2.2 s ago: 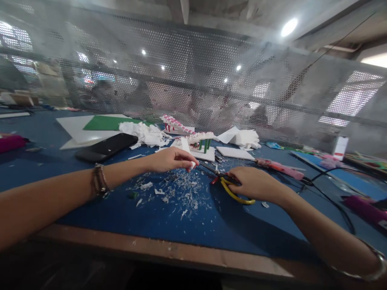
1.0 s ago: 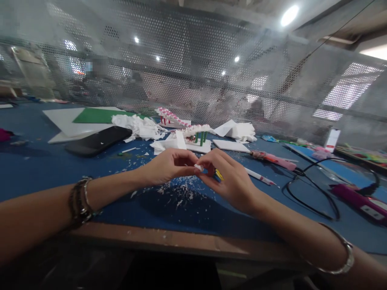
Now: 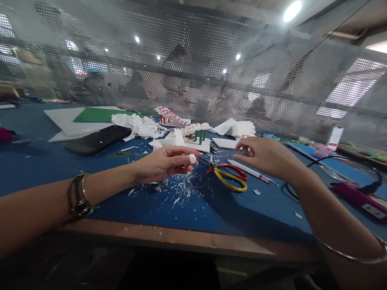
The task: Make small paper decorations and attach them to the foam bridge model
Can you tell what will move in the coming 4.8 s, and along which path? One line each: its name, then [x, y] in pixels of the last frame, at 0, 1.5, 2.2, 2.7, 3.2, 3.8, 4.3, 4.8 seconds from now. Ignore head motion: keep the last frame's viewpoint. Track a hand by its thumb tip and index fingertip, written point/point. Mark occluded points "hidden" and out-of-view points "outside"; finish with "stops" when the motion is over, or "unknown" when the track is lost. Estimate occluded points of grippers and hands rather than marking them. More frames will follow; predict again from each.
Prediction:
small white paper decoration: [192, 159] [183, 147] stops
white marker with pink cap: [250, 171] [216, 160] [218, 160] [219, 160] [218, 159] [221, 158] [222, 158] [226, 158]
left hand: [191, 161]/[199, 155] [186, 152]/[186, 149] [187, 155]/[186, 150] [187, 158]/[185, 153] [187, 155]/[182, 150] stops
right hand: [233, 155]/[237, 154] [218, 166]/[214, 163] [215, 164]/[212, 161] [216, 162]/[213, 161] [217, 164]/[212, 161] [218, 161]/[213, 159] [219, 163]/[214, 161] [221, 162]/[216, 163]

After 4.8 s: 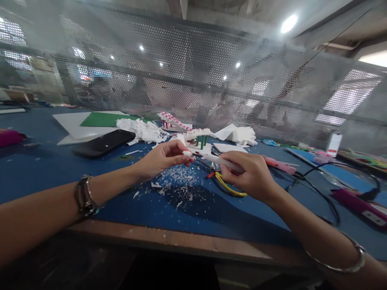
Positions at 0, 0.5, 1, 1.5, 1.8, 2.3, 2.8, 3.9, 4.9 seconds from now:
small white paper decoration: [187, 154] [186, 150] [187, 153] hidden hidden hidden [197, 155] stops
white marker with pink cap: [228, 164] [228, 148] [226, 165] [245, 167] [257, 143] [279, 156] [259, 178] [253, 193] [255, 194]
left hand: [191, 160]/[186, 156] [190, 156]/[186, 154] [194, 156]/[188, 163] [182, 145]/[172, 158] [182, 140]/[173, 147] [200, 147]/[188, 158] [201, 150]/[186, 164] [197, 152]/[189, 162] [197, 152]/[184, 163]
right hand: [223, 167]/[218, 168] [228, 155]/[217, 142] [217, 164]/[218, 153] [226, 159]/[221, 153] [229, 130]/[229, 131] [241, 139]/[231, 150] [218, 162]/[212, 163] [214, 172]/[207, 175] [215, 170]/[208, 173]

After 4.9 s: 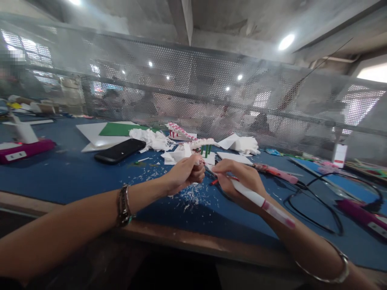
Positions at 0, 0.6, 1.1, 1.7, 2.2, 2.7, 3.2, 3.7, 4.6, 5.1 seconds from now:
white marker with pink cap: [251, 195] [246, 199] [246, 200] [244, 201] [243, 203] [245, 203] [244, 200] [243, 197] [247, 194] [249, 192]

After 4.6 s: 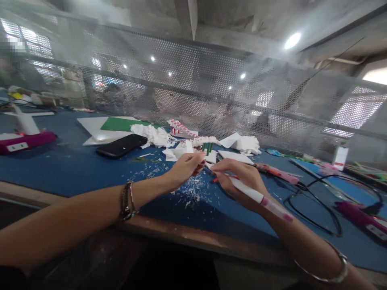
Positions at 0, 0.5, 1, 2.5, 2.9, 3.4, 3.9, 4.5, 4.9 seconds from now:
small white paper decoration: [204, 160] [205, 159] [206, 160] [211, 159] stops
white marker with pink cap: [251, 193] [253, 191] [253, 192] [265, 185] [262, 186] [265, 190] [265, 187] [268, 186] [268, 185]
left hand: [207, 156]/[198, 166] [206, 153]/[195, 166] [206, 152]/[197, 165] [209, 154]/[207, 164] [209, 154]/[208, 164] [208, 155]/[209, 164] [211, 155]/[205, 169] [212, 156]/[208, 169] [214, 161]/[211, 169]
right hand: [219, 173]/[212, 173] [221, 170]/[214, 172] [223, 170]/[216, 171] [231, 165]/[222, 166] [228, 168]/[220, 169] [230, 167]/[221, 169] [231, 166]/[223, 168] [232, 167]/[224, 169] [234, 166]/[225, 169]

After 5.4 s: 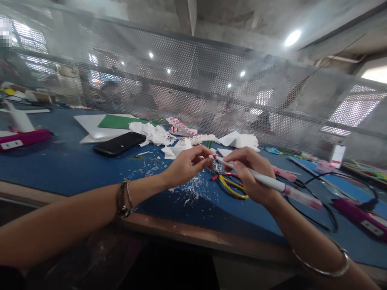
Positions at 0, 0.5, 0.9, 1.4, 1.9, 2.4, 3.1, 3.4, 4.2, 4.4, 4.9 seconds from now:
white marker with pink cap: [269, 181] [266, 181] [265, 181] [263, 185] [264, 183] [262, 183] [266, 183] [265, 185] [260, 186] [259, 189] [258, 189]
left hand: [215, 161]/[214, 161] [213, 155]/[215, 154] [210, 151]/[215, 155] [212, 154]/[210, 160] [210, 154]/[207, 159] [211, 154]/[208, 158] [212, 156]/[211, 155] [212, 155]/[211, 154] [211, 154]/[212, 154] [210, 151]/[211, 153] [211, 151]/[209, 156]
right hand: [235, 163]/[226, 166] [233, 163]/[225, 164] [231, 163]/[223, 163] [228, 167]/[221, 168] [230, 164]/[222, 165] [231, 164]/[223, 166] [231, 162]/[222, 164] [231, 163]/[223, 166] [229, 164]/[221, 166] [228, 166]/[220, 168] [226, 166]/[218, 168]

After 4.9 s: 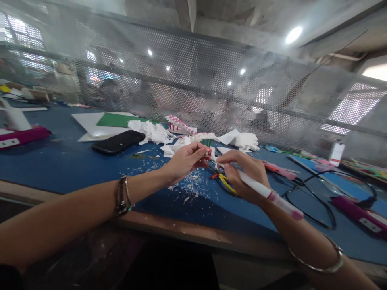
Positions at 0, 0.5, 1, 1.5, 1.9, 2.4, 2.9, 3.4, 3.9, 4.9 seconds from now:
white marker with pink cap: [258, 187] [257, 186] [258, 187] [259, 187] [263, 186] [259, 188] [267, 184] [269, 183] [263, 183] [262, 181]
left hand: [211, 149]/[208, 154] [211, 151]/[208, 154] [211, 152]/[208, 152] [212, 153]/[208, 151] [212, 153]/[208, 152] [212, 153]/[208, 152] [213, 154]/[210, 153] [212, 152]/[213, 152] [211, 147]/[211, 155] [213, 152]/[217, 152]
right hand: [226, 165]/[218, 166] [226, 164]/[218, 165] [229, 163]/[221, 165] [228, 165]/[218, 164] [231, 164]/[221, 164] [230, 165]/[220, 166] [232, 162]/[222, 164] [234, 162]/[222, 163] [229, 164]/[218, 166] [228, 161]/[217, 161]

